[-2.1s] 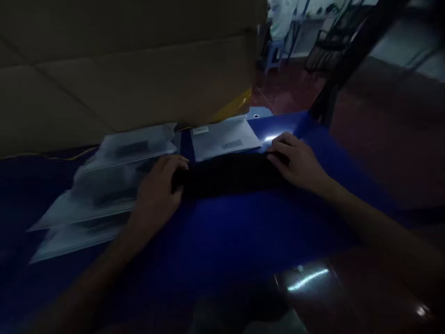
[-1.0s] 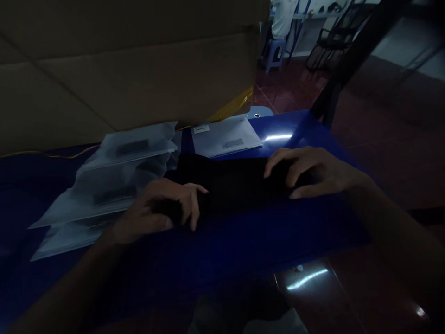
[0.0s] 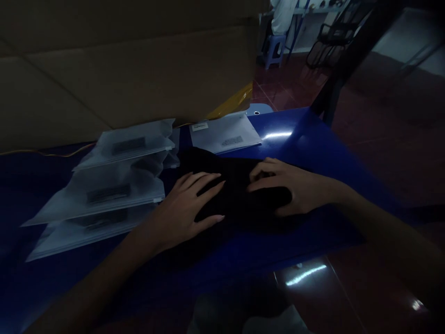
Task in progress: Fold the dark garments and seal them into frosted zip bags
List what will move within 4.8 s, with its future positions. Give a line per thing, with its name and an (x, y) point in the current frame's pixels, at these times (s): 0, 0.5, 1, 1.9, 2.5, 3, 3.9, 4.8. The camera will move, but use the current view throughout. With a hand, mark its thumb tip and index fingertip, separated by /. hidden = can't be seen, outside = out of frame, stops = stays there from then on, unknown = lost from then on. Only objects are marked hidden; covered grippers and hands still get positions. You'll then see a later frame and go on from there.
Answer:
left hand: (223, 218)/(228, 184) (223, 233)/(229, 180) (214, 253)/(229, 196) (218, 239)/(223, 187) (216, 240)/(222, 187) (223, 250)/(236, 194) (220, 250)/(234, 194) (228, 214)/(224, 174)
right hand: (271, 216)/(244, 195) (260, 232)/(260, 220) (279, 223)/(273, 215) (268, 173)/(266, 155) (276, 191)/(277, 182) (263, 180)/(256, 160) (291, 211)/(259, 158) (254, 183)/(242, 157)

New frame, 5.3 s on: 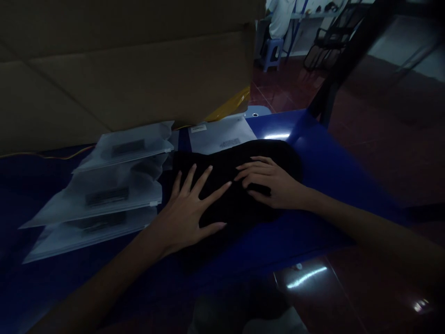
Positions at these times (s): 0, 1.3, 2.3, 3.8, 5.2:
black garment: (231, 196) (230, 189) (226, 189) (229, 185) (232, 177)
left hand: (225, 223)/(230, 184) (229, 251)/(226, 219) (184, 191)/(202, 199) (223, 215)/(228, 182) (211, 195)/(218, 173)
right hand: (250, 193)/(242, 192) (265, 200)/(256, 172) (274, 174)/(270, 176) (259, 167)/(243, 161) (267, 161)/(274, 152)

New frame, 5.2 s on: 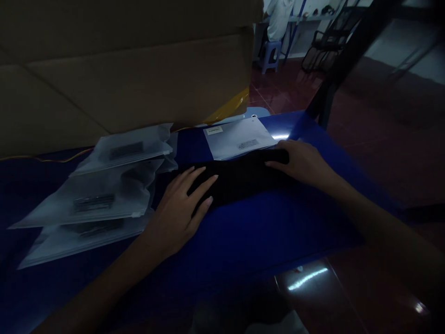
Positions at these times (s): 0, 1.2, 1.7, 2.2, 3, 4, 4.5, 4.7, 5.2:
black garment: (231, 179) (229, 190) (218, 193) (225, 186) (232, 181) (230, 187) (223, 195) (231, 192) (229, 195)
left hand: (210, 198)/(217, 175) (221, 213)/(212, 164) (202, 184)/(205, 164) (219, 210)/(225, 175) (224, 220)/(227, 181) (223, 209)/(216, 165) (226, 214)/(227, 177) (224, 211)/(223, 173) (215, 190)/(221, 163)
right hand: (266, 162)/(273, 154) (260, 175)/(237, 151) (239, 211)/(221, 189) (243, 201)/(225, 177) (250, 185)/(238, 165) (248, 191)/(240, 167) (239, 221)/(228, 209) (238, 218)/(244, 192) (249, 203)/(231, 201)

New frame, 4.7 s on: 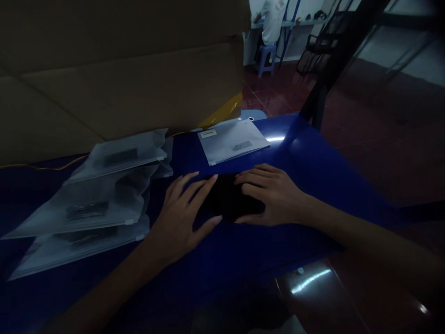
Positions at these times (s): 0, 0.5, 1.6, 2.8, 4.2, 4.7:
frosted zip bag with white label: (233, 141) (233, 141) (209, 159) (208, 162) (219, 171) (218, 172)
left hand: (219, 216)/(217, 178) (210, 195)/(215, 167) (203, 185)/(201, 179) (192, 193)/(208, 182) (212, 200)/(219, 193) (206, 199)/(214, 193)
right hand: (233, 222)/(239, 196) (244, 207)/(226, 205) (245, 201)/(233, 197) (246, 208)/(233, 205) (248, 188)/(234, 183) (241, 202)/(220, 204)

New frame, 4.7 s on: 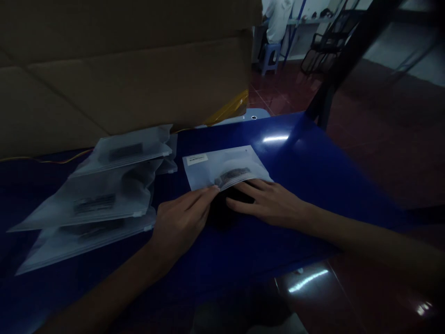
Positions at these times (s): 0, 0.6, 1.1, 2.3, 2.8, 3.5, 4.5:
black garment: (231, 197) (229, 188) (224, 183) (240, 184) (228, 177) (227, 189) (227, 195)
frosted zip bag with white label: (225, 169) (228, 176) (223, 175) (243, 181) (228, 174) (226, 189) (227, 191)
left hand: (211, 196)/(220, 190) (214, 204)/(231, 185) (213, 201)/(232, 176) (226, 214)/(244, 200) (213, 202)/(235, 192) (200, 207)/(211, 215) (236, 230)/(230, 182)
right hand: (246, 200)/(224, 201) (246, 195)/(227, 185) (237, 203)/(224, 187) (238, 223)/(238, 224) (270, 163)/(266, 169) (249, 197)/(234, 171) (241, 217)/(224, 179)

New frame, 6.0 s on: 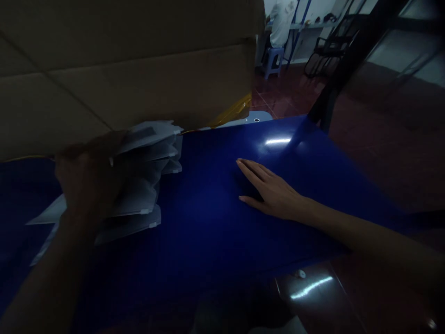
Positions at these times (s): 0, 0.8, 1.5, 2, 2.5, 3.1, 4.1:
black garment: hidden (129, 144) (129, 144) (129, 144) (155, 147) (186, 151) (219, 174)
frosted zip bag with white label: (143, 136) (127, 144) (127, 144) (127, 144) (127, 144) (186, 150) (220, 173)
left hand: (123, 149)/(125, 128) (234, 225)/(238, 189) (234, 227)/(238, 189) (234, 227)/(238, 190) (194, 180)/(193, 143) (213, 197)/(222, 169) (231, 215)/(237, 214)
right hand: (239, 200)/(236, 160) (237, 214)/(229, 174) (238, 213)/(229, 175) (239, 211)/(228, 177) (238, 211)/(227, 180) (241, 193)/(237, 157) (242, 209)/(241, 212)

